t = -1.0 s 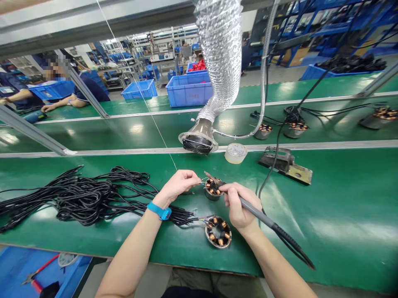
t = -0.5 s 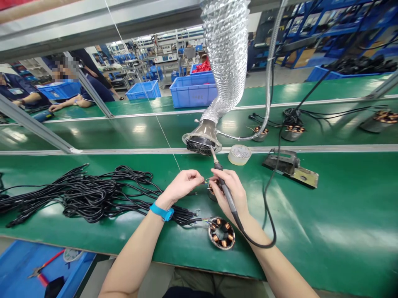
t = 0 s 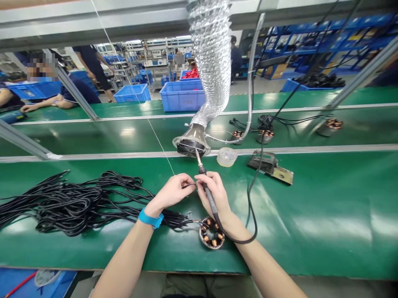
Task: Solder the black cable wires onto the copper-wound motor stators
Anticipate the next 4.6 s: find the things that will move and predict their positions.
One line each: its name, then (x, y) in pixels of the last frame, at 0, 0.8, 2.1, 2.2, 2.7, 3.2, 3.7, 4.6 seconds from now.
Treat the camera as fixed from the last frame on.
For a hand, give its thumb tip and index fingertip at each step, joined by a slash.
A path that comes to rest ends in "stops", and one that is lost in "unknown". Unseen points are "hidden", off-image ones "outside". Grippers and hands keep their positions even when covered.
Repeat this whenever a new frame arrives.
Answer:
soldering iron: (207, 190) (216, 194) (223, 191) (228, 191) (243, 218) (244, 218) (246, 216) (251, 216)
right hand: (201, 185)/(196, 177) (206, 190)/(204, 180) (209, 185)/(212, 176) (216, 183)/(215, 176) (228, 200)/(216, 207) (229, 199)/(218, 206) (233, 198)/(220, 204) (237, 198)/(225, 202)

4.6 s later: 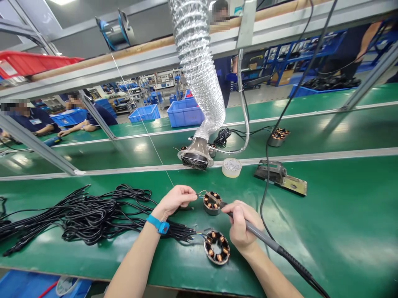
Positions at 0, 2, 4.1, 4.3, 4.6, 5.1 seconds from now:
soldering iron: (250, 227) hidden hidden hidden (264, 210) (299, 240)
thin silver solder wire: (159, 157) (161, 142) hidden hidden hidden hidden
left hand: (199, 198)/(195, 199) (168, 155)/(167, 147) (160, 160)/(165, 157) (160, 160)/(162, 159) (160, 161)/(159, 160) unknown

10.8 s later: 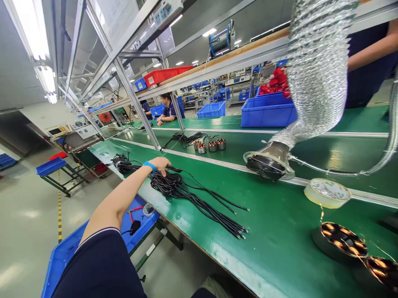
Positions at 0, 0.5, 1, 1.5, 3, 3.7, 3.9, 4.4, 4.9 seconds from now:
soldering iron: hidden hidden outside outside outside (348, 257) (343, 260) outside (369, 293)
copper-wound motor stator: (339, 242) (339, 242) (339, 242) (339, 242) (339, 242) (333, 239) (324, 243) (322, 266) (318, 257)
copper-wound motor stator: (381, 277) (381, 277) (381, 277) (381, 277) outside outside stops
coiled black cable: (171, 171) (175, 174) (188, 148) (202, 171) stops
left hand: (164, 176)/(169, 170) (172, 175)/(173, 174) (183, 150)/(184, 149) (215, 198)/(222, 196) (249, 201)/(241, 201) (261, 201)/(257, 211) (273, 213)/(269, 215) (314, 236)/(311, 244) (316, 236)/(308, 240)

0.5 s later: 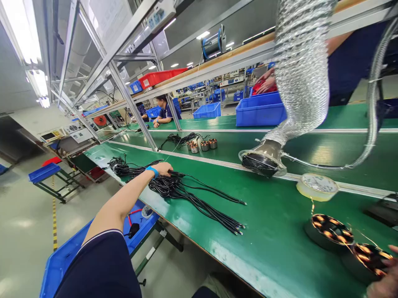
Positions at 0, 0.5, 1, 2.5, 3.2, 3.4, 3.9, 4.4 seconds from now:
soldering iron: hidden outside outside outside (335, 244) (331, 247) (360, 294) (354, 276)
copper-wound motor stator: (330, 233) (330, 233) (330, 233) (330, 233) (322, 229) (315, 233) (314, 255) (310, 247)
copper-wound motor stator: (368, 263) (368, 263) (368, 263) (382, 274) outside stops
coiled black cable: (173, 175) (184, 148) (199, 170) stops
left hand: (169, 176)/(170, 175) (180, 151)/(180, 149) (212, 196)/(219, 194) (245, 197)/(238, 198) (255, 197)/(253, 206) (267, 208)/(264, 210) (304, 227)/(302, 235) (307, 227)/(300, 231)

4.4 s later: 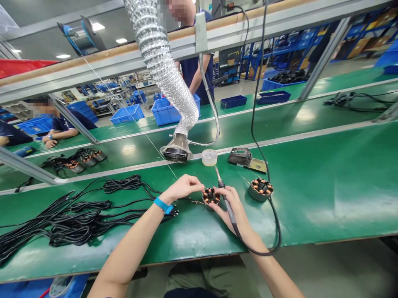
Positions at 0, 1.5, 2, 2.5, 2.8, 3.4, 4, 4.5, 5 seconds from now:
soldering iron: (226, 200) (223, 199) (215, 188) (214, 186) (211, 185) (201, 180) (190, 183) (197, 183) (216, 179)
copper-wound motor stator: (211, 197) (210, 196) (203, 183) (203, 181) (199, 182) (193, 186) (182, 189) (189, 185) (192, 183)
thin silver solder wire: (164, 159) (164, 159) (164, 159) (164, 159) (164, 159) (164, 159) (147, 154) stops
left hand: (205, 186)/(204, 191) (194, 191)/(192, 196) (188, 191)/(189, 192) (193, 196)/(194, 197) (187, 179)/(188, 182) (187, 182)/(189, 184) (185, 185)/(187, 183) (183, 181)/(184, 185) (184, 176)/(184, 181)
right hand: (213, 203)/(216, 191) (211, 200)/(212, 189) (203, 186)/(203, 177) (203, 184)/(203, 175) (200, 186)/(199, 177) (191, 179)/(191, 173) (182, 182)/(177, 174) (189, 179)/(185, 174) (204, 172)/(199, 176)

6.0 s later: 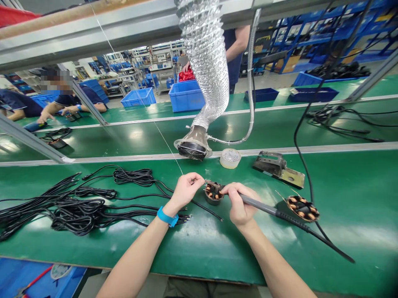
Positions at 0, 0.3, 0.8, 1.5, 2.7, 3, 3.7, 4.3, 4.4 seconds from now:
soldering iron: (249, 200) (251, 200) (250, 200) (216, 193) (250, 207) (244, 206) (253, 206) (219, 195) (216, 195)
right hand: (231, 188)/(222, 194) (235, 188)/(226, 194) (235, 188)/(226, 194) (208, 185)/(200, 177) (234, 191)/(223, 198) (230, 191)/(220, 196) (238, 192)/(226, 196) (211, 188)/(205, 177) (210, 189)/(202, 177)

